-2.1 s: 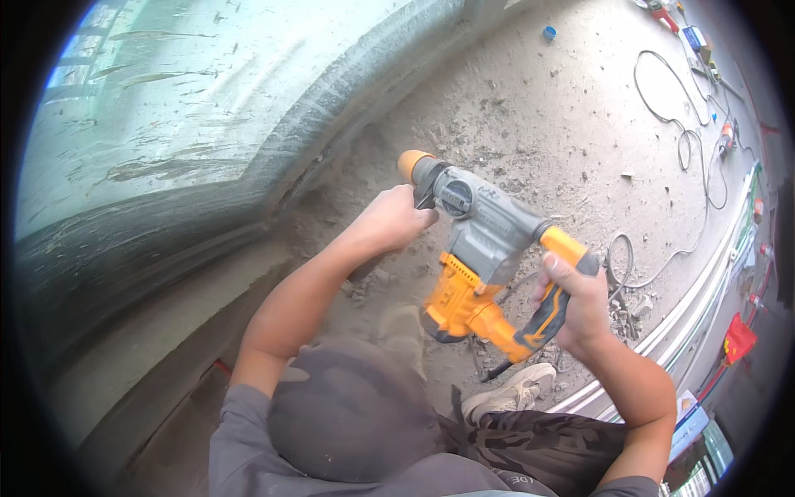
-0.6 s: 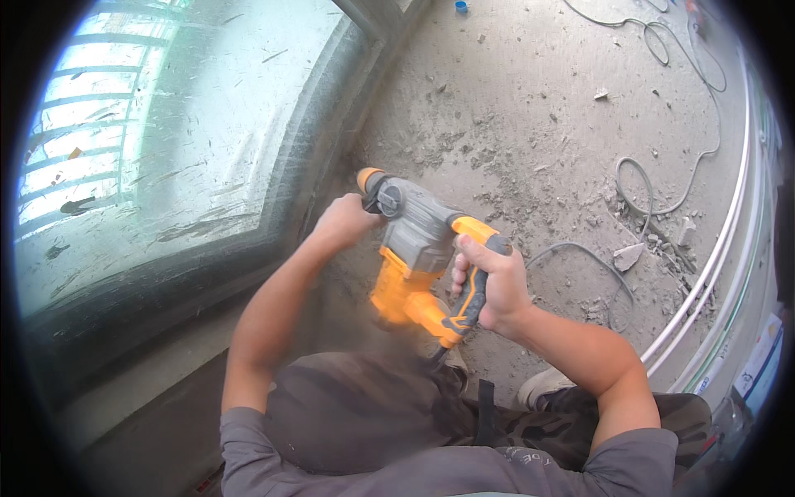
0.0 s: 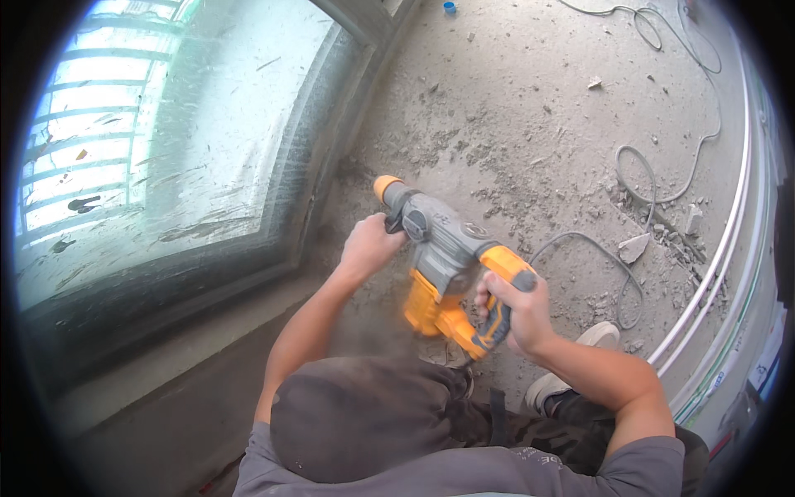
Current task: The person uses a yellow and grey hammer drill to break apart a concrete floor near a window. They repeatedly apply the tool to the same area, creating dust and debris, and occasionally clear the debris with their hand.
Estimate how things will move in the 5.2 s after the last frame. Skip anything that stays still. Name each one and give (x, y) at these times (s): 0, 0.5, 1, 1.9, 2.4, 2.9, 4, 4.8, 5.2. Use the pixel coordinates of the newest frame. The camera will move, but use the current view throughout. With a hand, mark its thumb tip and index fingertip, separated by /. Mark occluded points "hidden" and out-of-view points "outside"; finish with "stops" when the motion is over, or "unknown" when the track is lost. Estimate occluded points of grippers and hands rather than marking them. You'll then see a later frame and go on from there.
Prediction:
yellow and grey hammer drill: (442, 248) (407, 257) (443, 257) (420, 262) (474, 266) (400, 246) (421, 252) (412, 240) (440, 248)
left hand: (406, 231)/(385, 234) (377, 235)/(373, 237) (406, 231)/(382, 231) (388, 237)/(369, 239) (428, 249)/(406, 252) (390, 222)/(383, 215) (394, 236)/(392, 239) (393, 218)/(390, 225) (414, 235)/(409, 232)
right hand: (484, 274)/(481, 265) (405, 299)/(414, 279) (493, 265)/(489, 269) (457, 294)/(457, 288) (526, 300)/(525, 289) (400, 305)/(422, 280) (440, 305)/(457, 280) (416, 292)/(437, 268) (460, 308)/(474, 282)

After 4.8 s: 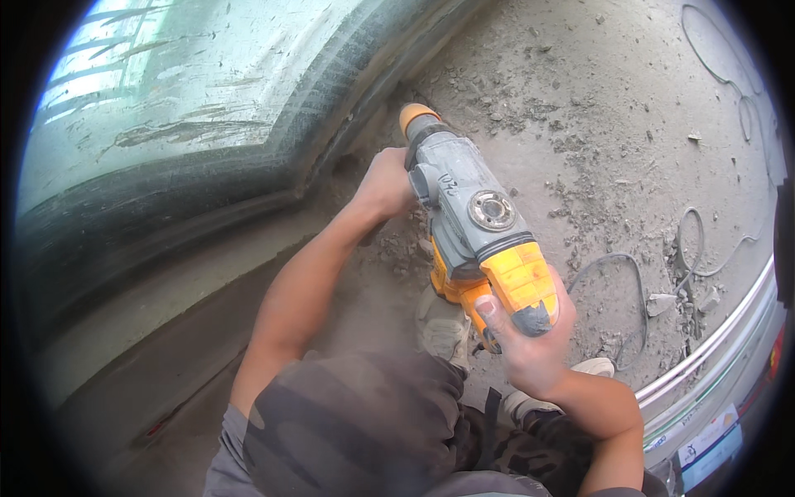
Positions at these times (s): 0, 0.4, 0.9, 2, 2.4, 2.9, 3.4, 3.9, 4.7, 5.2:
yellow and grey hammer drill: (470, 214) (502, 237) (486, 217) (617, 230) (626, 210) (649, 200) (650, 222) (655, 216) (649, 204) (651, 206)
steel drill bit: hidden hidden hidden (474, 142) (473, 135) (490, 140) (487, 150) (492, 152) (491, 146) (493, 144)
left hand: (444, 173)/(431, 178) (464, 203)/(454, 195) (435, 183)/(427, 177) (436, 155)/(439, 152) (368, 228)/(378, 194) (398, 130)/(390, 94) (400, 149)/(389, 109) (404, 137)/(388, 103) (409, 148)/(404, 109) (404, 143)/(399, 102)
right hand: (477, 298)/(504, 268) (521, 330)/(538, 298) (522, 293)/(527, 271) (672, 304)/(689, 275) (687, 273)/(701, 246) (716, 259)/(726, 231) (711, 282)/(726, 258) (713, 274)/(728, 244) (714, 253)/(725, 228) (717, 261)/(726, 229)

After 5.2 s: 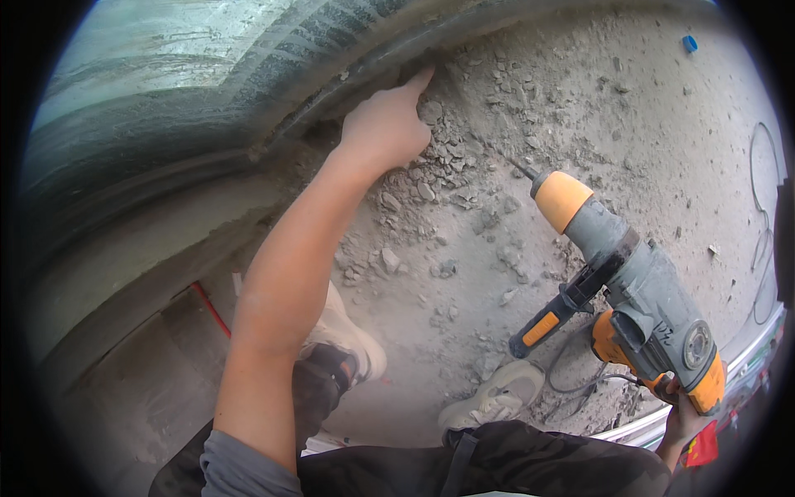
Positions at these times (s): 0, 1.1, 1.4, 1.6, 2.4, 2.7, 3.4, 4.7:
yellow and grey hammer drill: (646, 301) (655, 296) (660, 294) (662, 294) (662, 293) (655, 300) (560, 300) (528, 283)
steel drill bit: (509, 159) (517, 153) (518, 149) (520, 150) (523, 149) (512, 151) (412, 126) hidden
left hand: (410, 128)/(422, 72) (484, 171)/(481, 152) (482, 164)/(478, 144) (455, 108)/(446, 84) (569, 264)/(572, 272) (600, 295)/(597, 264) (507, 259)/(496, 239) (482, 223)/(471, 208)
right hand: (680, 386)/(702, 361) (685, 377)/(708, 354) (688, 378)/(707, 357) (694, 375)/(697, 365) (689, 377)/(707, 356) (682, 394)/(689, 368) (569, 454)/(596, 394) (537, 399)/(560, 367)

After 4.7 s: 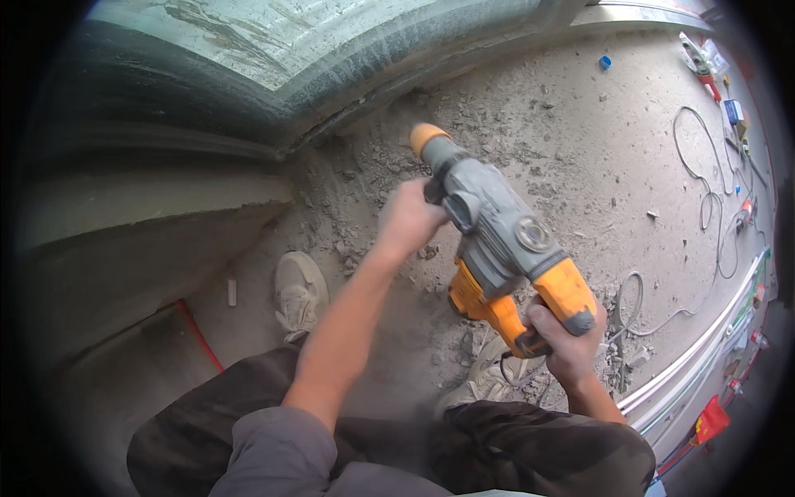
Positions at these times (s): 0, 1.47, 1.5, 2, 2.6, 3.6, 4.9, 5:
yellow and grey hammer drill: (499, 236) (461, 213) (467, 213) (524, 283) (440, 235) (395, 232) (467, 294) (462, 291)
left hand: (459, 204)/(449, 199) (413, 181)/(403, 177) (415, 186)/(407, 180) (450, 258)/(446, 247) (423, 212)/(425, 215) (402, 199)/(413, 192) (416, 253)/(406, 241) (410, 249)/(400, 237)
right hand: (529, 317)/(540, 293) (501, 277)/(500, 260) (508, 275)/(506, 261) (573, 364)/(574, 331) (434, 349)/(469, 308) (350, 338)/(397, 305) (482, 384)/(494, 360) (477, 376)/(488, 354)

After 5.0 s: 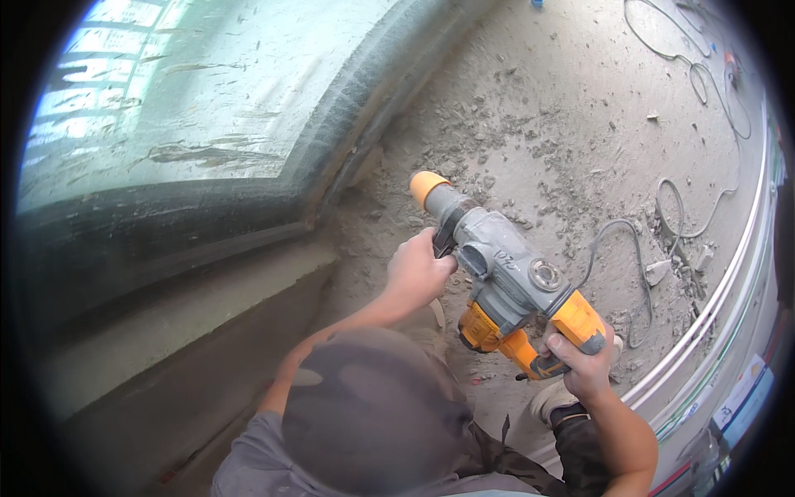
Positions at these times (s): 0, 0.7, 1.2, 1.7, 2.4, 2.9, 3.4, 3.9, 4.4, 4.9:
yellow and grey hammer drill: (509, 273) (475, 252) (502, 247) (552, 212) (547, 224) (561, 251) (562, 230) (518, 167) (519, 151) (566, 151)
steel drill bit: hidden hidden hidden (471, 20) (639, 200) (624, 255) (698, 225) hidden (722, 241) (717, 296)
left hand: (451, 258)/(439, 251) (432, 231)/(421, 230) (457, 236)/(443, 227) (541, 283)/(527, 215) (541, 290)/(555, 243) (603, 307)/(644, 211) (625, 266)/(635, 207) (609, 136)/(606, 112) (602, 123)/(595, 107) (510, 282)/(495, 264)
right hand: (550, 342)/(554, 318) (513, 318)/(521, 294) (550, 312)/(554, 295) (578, 264)/(572, 255) (630, 298)/(651, 219) (596, 285)/(630, 187) (685, 286)/(696, 189) unknown

